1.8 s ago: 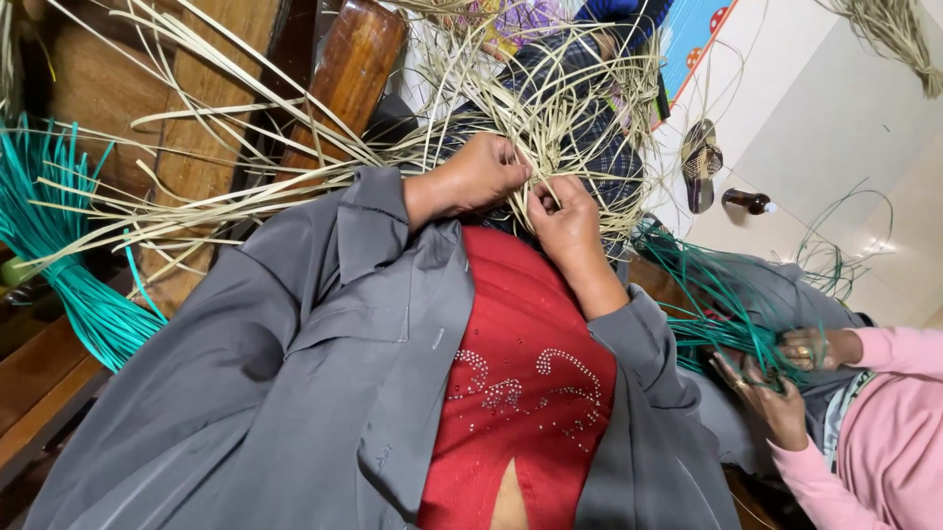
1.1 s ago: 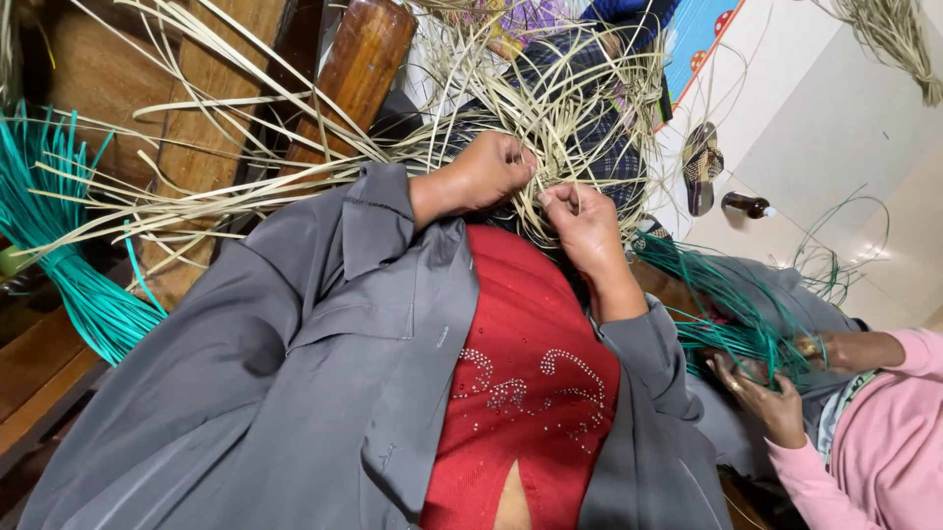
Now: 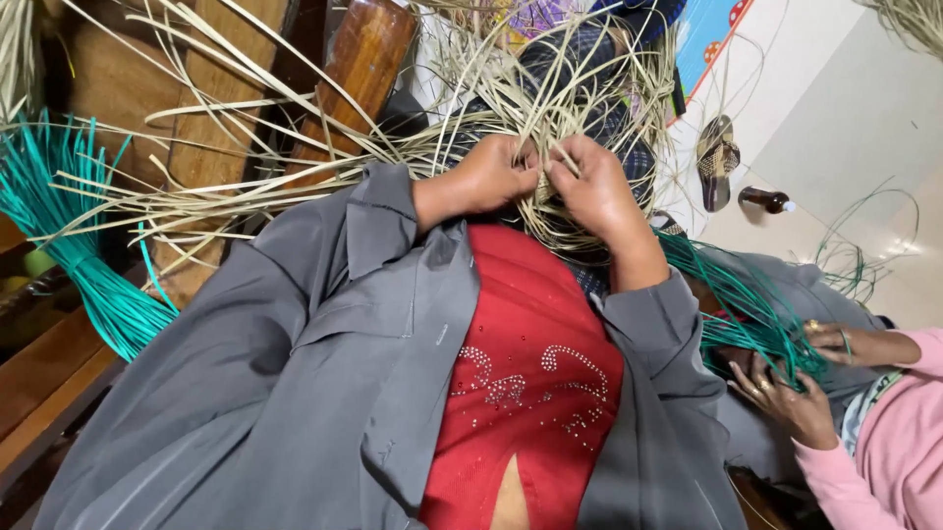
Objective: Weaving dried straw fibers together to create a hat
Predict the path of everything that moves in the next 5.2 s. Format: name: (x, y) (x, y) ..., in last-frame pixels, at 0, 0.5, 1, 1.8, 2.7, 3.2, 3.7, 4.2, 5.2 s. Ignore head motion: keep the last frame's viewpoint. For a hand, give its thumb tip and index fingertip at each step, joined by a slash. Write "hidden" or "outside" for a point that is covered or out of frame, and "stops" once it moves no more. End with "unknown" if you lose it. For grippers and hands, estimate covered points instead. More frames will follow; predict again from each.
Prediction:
right hand: (549, 167)/(546, 157) (539, 168)/(540, 159) (536, 196)/(540, 189) (548, 198)/(547, 198) (554, 182)/(541, 163) (555, 168)/(550, 157) (558, 161)/(562, 156) (555, 187)/(557, 188) (551, 188)/(549, 215)

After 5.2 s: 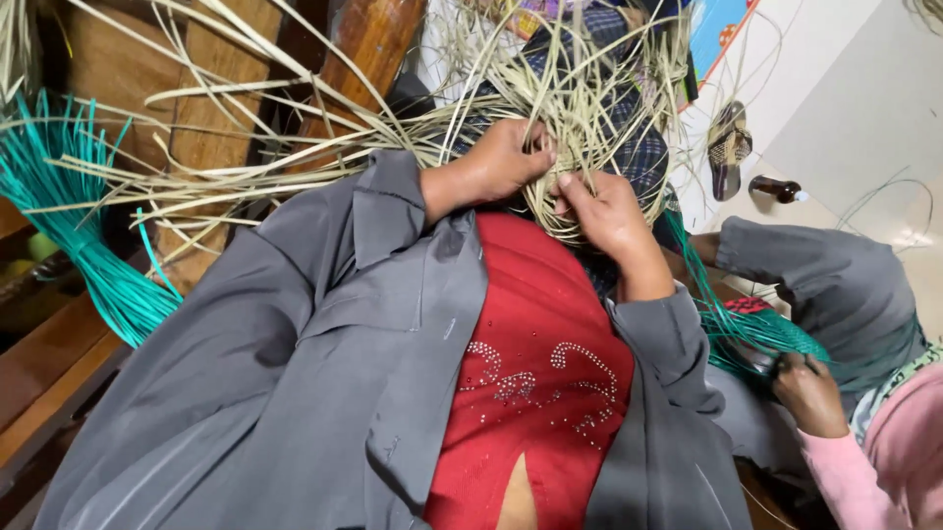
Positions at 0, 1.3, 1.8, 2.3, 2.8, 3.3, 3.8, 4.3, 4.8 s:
partly woven straw hat: (563, 165) (552, 165) (558, 160) (549, 149) (552, 149) (553, 151) (540, 146) stops
left hand: (555, 160)/(551, 161) (554, 170)/(548, 167) (548, 159)/(541, 159) (545, 141)/(534, 149) (541, 126)/(531, 137) (524, 158)/(503, 150) (498, 156)/(496, 158) (502, 164)/(502, 167) (514, 161)/(516, 162)
right hand: (561, 179)/(559, 207) (555, 156)/(559, 143) (587, 175)/(598, 168) unknown

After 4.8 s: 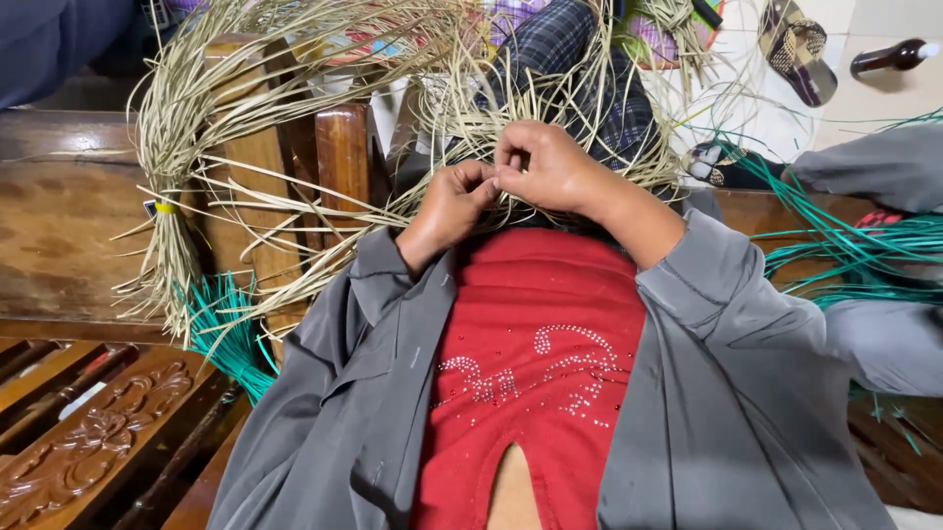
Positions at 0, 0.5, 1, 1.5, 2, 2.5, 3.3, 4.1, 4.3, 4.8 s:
partly woven straw hat: (513, 153) (519, 149) (530, 159) (532, 152) stops
right hand: (497, 173)/(501, 170) (512, 188)/(529, 184) (538, 173)/(534, 164) (520, 186)/(522, 185) (520, 166)/(488, 149) (512, 177)/(505, 174) (518, 195)/(520, 190) (531, 182)/(538, 175) (536, 193)/(543, 191) (529, 182)/(531, 181)

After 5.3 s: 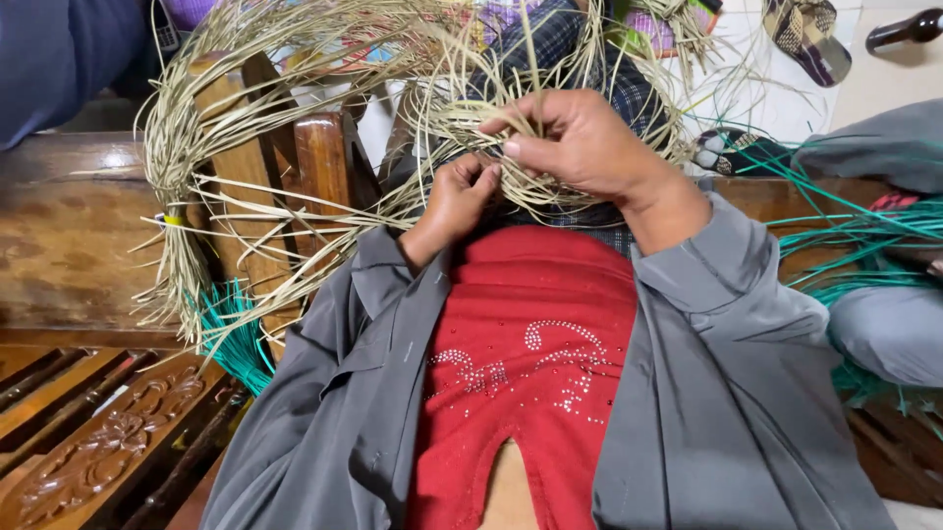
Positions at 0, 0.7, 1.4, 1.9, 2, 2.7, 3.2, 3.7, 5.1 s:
left hand: (496, 171)/(496, 182) (499, 172)/(495, 184) (500, 171)/(492, 192) (502, 168)/(495, 189) (502, 168)/(498, 189) (503, 168)/(502, 183) (506, 176)/(504, 188) (496, 175)/(497, 182) (512, 158)/(502, 157)
right hand: (504, 155)/(484, 139) (503, 174)/(508, 171) (517, 188)/(531, 194) (522, 181)/(528, 185) (527, 175)/(531, 179) (522, 186)/(527, 180) (518, 179)/(508, 177) unknown

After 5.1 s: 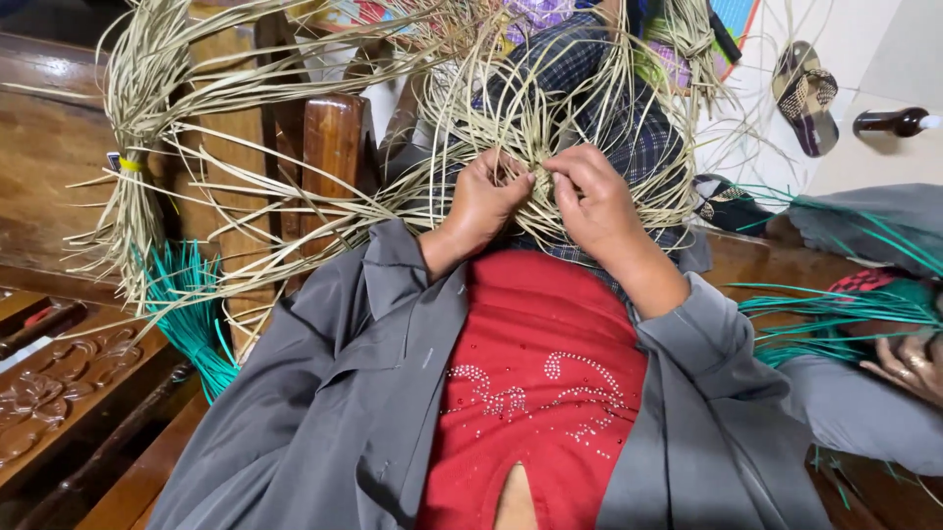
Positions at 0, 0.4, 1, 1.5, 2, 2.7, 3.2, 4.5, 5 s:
partly woven straw hat: (533, 177) (533, 168) (527, 169) (538, 182) (513, 187) (512, 183) stops
left hand: (535, 178)/(525, 174) (527, 182)/(530, 171) (540, 178)/(536, 171) (545, 169)/(537, 180) (501, 164)/(489, 171) (483, 183)/(487, 172) (471, 192)/(476, 190) unknown
right hand: (558, 175)/(543, 164) (541, 172)/(535, 165) (498, 214)/(508, 211) (401, 262)/(414, 261) (353, 375)/(301, 376) (518, 211)/(520, 169) (520, 210)/(521, 166) (511, 205)/(500, 165) (515, 204)/(503, 162)

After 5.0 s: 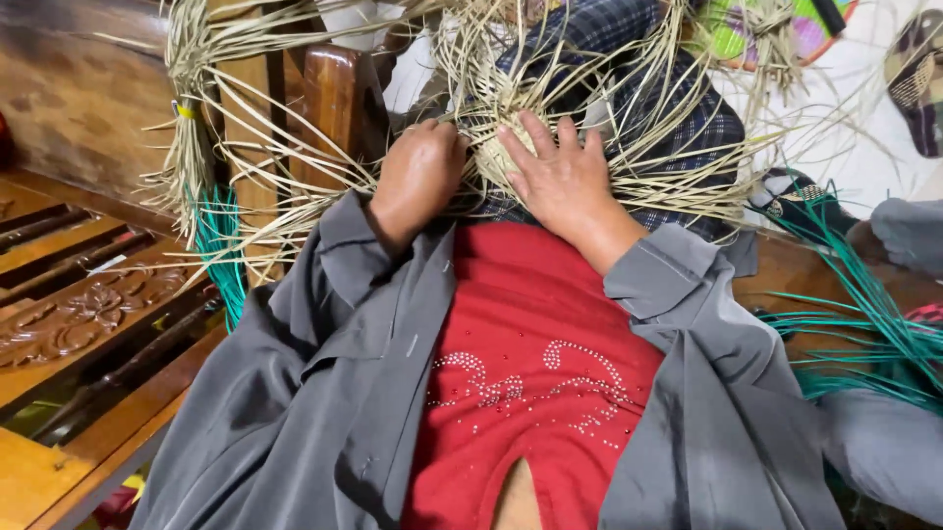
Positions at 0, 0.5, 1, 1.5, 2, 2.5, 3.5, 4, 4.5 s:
left hand: (465, 145)/(448, 148) (473, 153)/(464, 155) (485, 147)/(482, 157) (489, 154)/(488, 159) (488, 144)/(486, 145) (503, 144)/(501, 147) (510, 144)/(518, 144) stops
right hand: (513, 179)/(506, 133) (511, 175)/(504, 134) (513, 176)/(503, 132) (524, 163)/(522, 113) (512, 170)/(494, 137) (520, 134)/(488, 125) (501, 149)/(505, 148) (492, 168)/(503, 172) (529, 156)/(531, 159)

